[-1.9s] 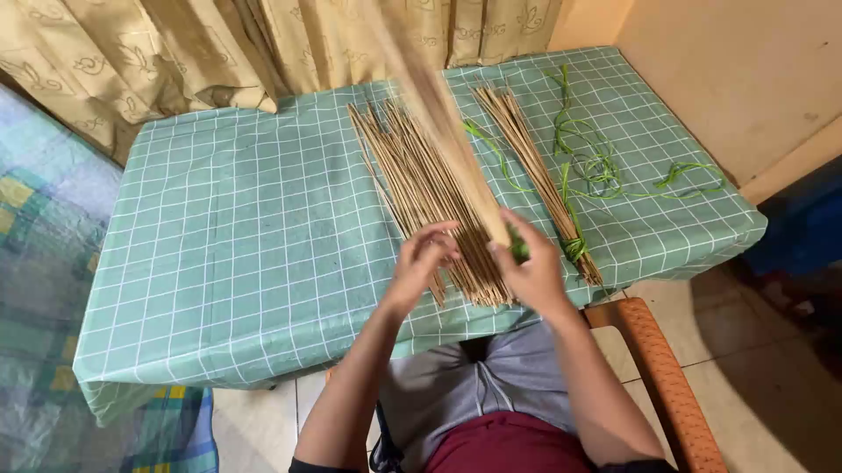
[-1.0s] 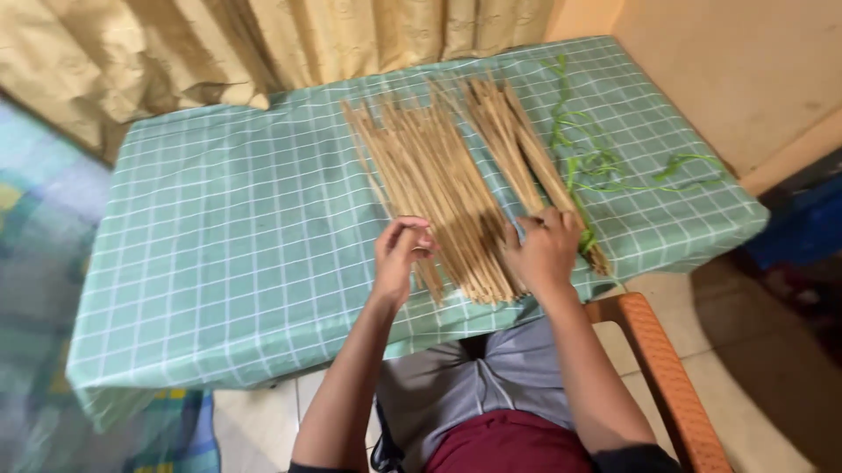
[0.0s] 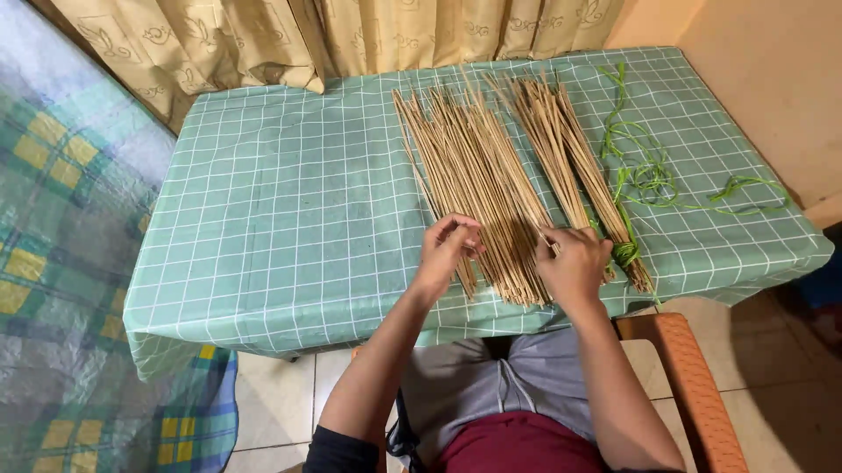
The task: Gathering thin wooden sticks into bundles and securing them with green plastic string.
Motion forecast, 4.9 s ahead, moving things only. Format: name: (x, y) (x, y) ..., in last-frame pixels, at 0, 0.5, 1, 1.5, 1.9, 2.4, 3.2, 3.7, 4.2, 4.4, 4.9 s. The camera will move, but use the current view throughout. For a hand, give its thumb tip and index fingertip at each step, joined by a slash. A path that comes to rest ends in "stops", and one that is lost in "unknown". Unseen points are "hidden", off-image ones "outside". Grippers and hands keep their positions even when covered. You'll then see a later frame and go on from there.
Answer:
untied bunch of thin wooden sticks: (510, 171) (434, 168) (413, 178) (401, 178) (384, 186) (362, 199) (417, 187) (415, 159) (417, 148) (477, 159) (483, 138)
single thin wooden stick: hidden hidden hidden hidden (374, 211) (374, 211) (374, 211) (374, 211) (374, 211) (374, 211) (374, 236)
single thin wooden stick: hidden hidden hidden hidden hidden (392, 228) (392, 228) (392, 228) (392, 228) (392, 228) (414, 247)
left hand: (467, 230)/(476, 226) (489, 212)/(494, 221) (461, 207)/(466, 211) (459, 205)/(463, 218) (424, 195)/(434, 202) (407, 197)/(417, 198) (458, 201)/(468, 213) (466, 208)/(483, 220) (478, 214)/(487, 223) (425, 191)/(451, 207) (396, 196)/(386, 201)
right hand: (543, 240)/(540, 234) (499, 257)/(496, 254) (521, 244)/(514, 240) (478, 297)/(465, 292) (544, 254)/(524, 273) (712, 223)/(695, 259) (586, 226)/(561, 245) (524, 247)/(509, 261) (491, 269)/(490, 254) (516, 258)/(512, 247) (526, 254)/(522, 247)

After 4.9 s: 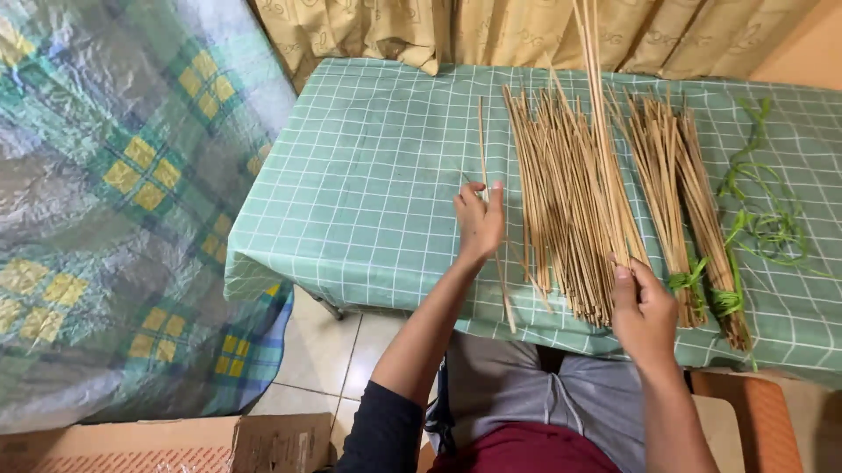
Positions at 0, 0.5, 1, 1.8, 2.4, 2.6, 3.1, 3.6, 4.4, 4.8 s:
untied bunch of thin wooden sticks: (604, 145) (591, 155) (538, 163) (532, 150) (574, 181) (580, 173) (572, 161) (568, 161) (553, 165) (551, 157)
left hand: (497, 183)/(482, 186) (537, 193)/(553, 198) (549, 207)/(560, 206) (543, 201)/(558, 198) (589, 219)/(590, 213) (590, 233)/(592, 215) (580, 231)/(582, 215) (583, 233)/(592, 218) (582, 232)/(580, 227) (586, 232)/(586, 225)
right hand: (619, 272)/(615, 264) (600, 272)/(585, 262) (567, 300)/(581, 262) (568, 297)/(576, 269) (577, 290)/(572, 289) (584, 287)/(583, 288) (584, 286)/(579, 280) (582, 288)/(564, 284) (596, 280)/(566, 282) (580, 284)/(576, 285)

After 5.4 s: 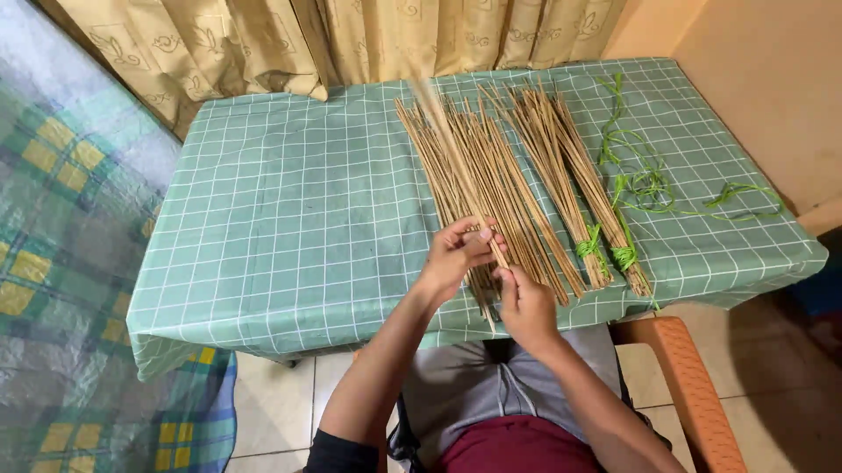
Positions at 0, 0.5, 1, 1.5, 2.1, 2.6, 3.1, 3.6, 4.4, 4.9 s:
untied bunch of thin wooden sticks: (457, 164) (460, 145) (459, 148) (471, 152) (496, 157) (436, 151) (446, 163) (460, 169) (456, 158) (459, 157)
left hand: (490, 229)/(495, 220) (466, 220)/(485, 225) (457, 222)/(473, 215) (485, 230)/(499, 229) (502, 235)/(516, 237) (459, 218)/(471, 220) (459, 219)/(471, 223) (467, 220)/(481, 226) (457, 224)/(479, 218) (461, 225)/(481, 220)
right hand: (505, 274)/(497, 275) (516, 266)/(510, 286) (552, 264)/(552, 265) (501, 267)/(501, 262) (505, 266)/(506, 270) (494, 285)/(508, 290) (483, 306)/(488, 287) (483, 295)/(491, 279) (547, 262)/(545, 240) (564, 253)/(569, 227)

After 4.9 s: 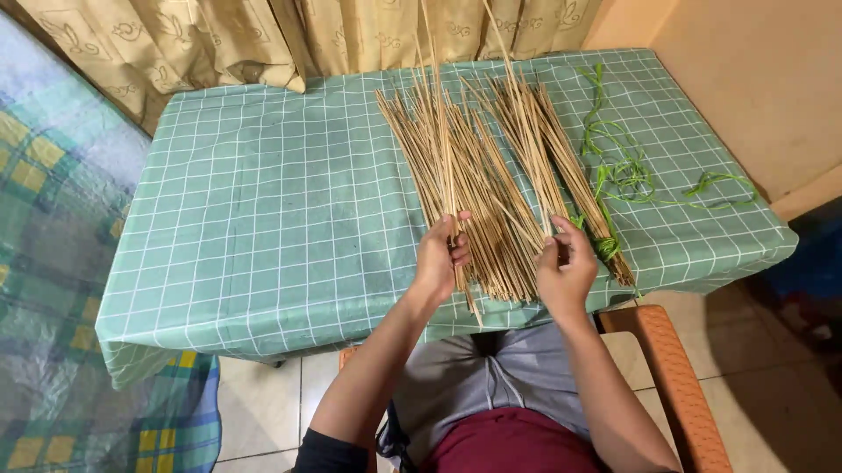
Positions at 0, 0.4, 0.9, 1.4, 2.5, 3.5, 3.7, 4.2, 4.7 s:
untied bunch of thin wooden sticks: (443, 151) (446, 150) (445, 155) (441, 157) (422, 149) (437, 164) (414, 162) (423, 166) (423, 156)
left hand: (446, 220)/(467, 214) (449, 221)/(471, 217) (459, 223)/(473, 234) (449, 218)/(468, 230) (424, 206)/(453, 222) (456, 215)/(472, 226) (438, 212)/(458, 230) (425, 211)/(451, 232) (430, 214)/(451, 232)
right hand: (550, 246)/(554, 220) (557, 243)/(564, 220) (481, 275)/(475, 254) (480, 278)/(474, 267) (514, 260)/(520, 249) (479, 278)/(481, 262) (465, 290)/(466, 287) (459, 295)/(468, 286) (509, 271)/(515, 251)

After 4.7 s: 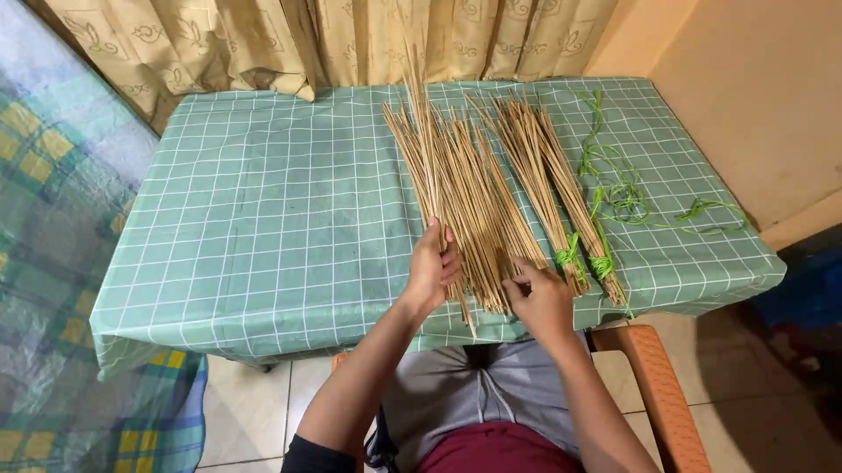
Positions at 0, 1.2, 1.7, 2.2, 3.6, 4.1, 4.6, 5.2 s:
untied bunch of thin wooden sticks: (426, 164) (450, 154) (458, 153) (447, 160) (439, 157) (461, 154) (434, 160) (442, 154)
left hand: (430, 221)/(450, 239) (458, 225)/(471, 243) (458, 225)/(471, 249) (454, 224)/(463, 249) (440, 224)/(459, 246) (465, 228)/(471, 252) (440, 218)/(458, 241) (437, 223)/(460, 249)
right hand: (505, 281)/(512, 262) (490, 288)/(493, 264) (462, 303)/(473, 274) (457, 307)/(483, 263) (553, 262)/(567, 215) (473, 277)/(468, 255) (451, 311)/(451, 276) (515, 274)/(515, 260)

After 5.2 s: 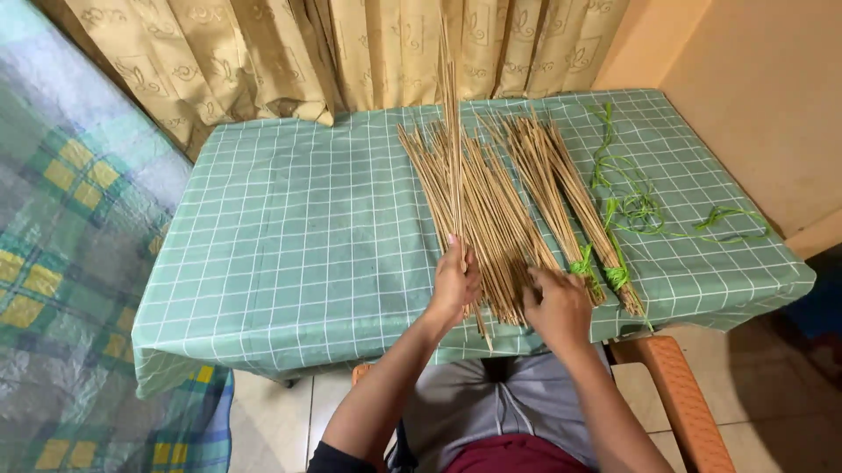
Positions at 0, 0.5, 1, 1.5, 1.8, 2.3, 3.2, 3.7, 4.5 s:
untied bunch of thin wooden sticks: (454, 171) (461, 167) (473, 174) (476, 167) (456, 169) (455, 169) (436, 176) (441, 177) (440, 189)
left hand: (451, 236)/(474, 261) (449, 237)/(473, 264) (488, 239)/(471, 249) (490, 243)/(490, 268) (481, 240)/(484, 260) (477, 242)/(471, 253) (472, 249)/(468, 260) (479, 246)/(459, 252) (466, 237)/(468, 248)
right hand: (530, 285)/(529, 271) (549, 274)/(544, 249) (502, 289)/(504, 262) (488, 298)/(494, 292) (528, 275)/(539, 266) (524, 304)/(528, 275) (543, 275)/(550, 259) (524, 284)/(536, 260) (479, 313)/(488, 307)

